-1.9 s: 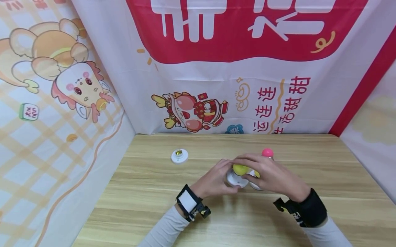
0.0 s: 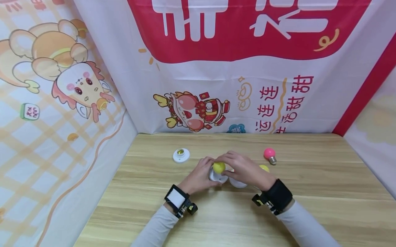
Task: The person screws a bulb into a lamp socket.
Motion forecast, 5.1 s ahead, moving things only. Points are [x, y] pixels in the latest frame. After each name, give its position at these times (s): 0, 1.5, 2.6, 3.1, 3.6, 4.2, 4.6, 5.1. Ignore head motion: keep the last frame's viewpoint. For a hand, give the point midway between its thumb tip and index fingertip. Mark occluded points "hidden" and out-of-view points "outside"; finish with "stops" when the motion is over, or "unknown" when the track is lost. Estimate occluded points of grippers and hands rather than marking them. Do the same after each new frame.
pink light bulb: [269, 154] hidden [269, 154] [272, 154] [271, 151] [269, 148] [264, 147] [254, 149]
white lamp socket: [181, 155] [181, 155] [182, 155] [182, 156] [183, 156] [191, 155] [199, 154] [213, 158]
left hand: [217, 171] [205, 163] [180, 154] [180, 156] [181, 156] [189, 155] [198, 156] [213, 160]
right hand: [215, 168] [241, 151] [264, 152] [266, 152] [263, 150] [262, 148] [255, 147] [248, 150]

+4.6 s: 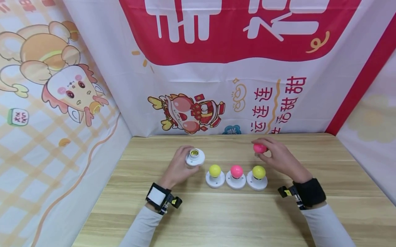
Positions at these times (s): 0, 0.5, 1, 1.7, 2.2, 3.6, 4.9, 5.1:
pink light bulb: [260, 148] [250, 150] [242, 151] [235, 158] [237, 157] [240, 161] stops
white lamp socket: [195, 156] [209, 161] [223, 165] [230, 171] [232, 171] [234, 173] stops
left hand: [194, 158] [209, 162] [223, 166] [233, 168] [236, 168] [237, 171] stops
right hand: [251, 148] [244, 152] [236, 153] [230, 159] [232, 159] [234, 163] [234, 163] [235, 159]

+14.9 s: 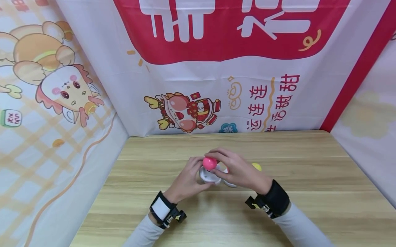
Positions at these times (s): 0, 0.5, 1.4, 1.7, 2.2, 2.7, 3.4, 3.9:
pink light bulb: [210, 163] [200, 164] [191, 167] stops
white lamp socket: [209, 174] [198, 176] [192, 177] stops
left hand: [210, 172] [199, 172] [192, 172] [191, 173] [192, 173] [189, 168] [170, 145] unknown
right hand: [205, 164] [195, 166] [188, 167] [188, 167] [188, 169] [196, 168] [281, 137] [290, 138]

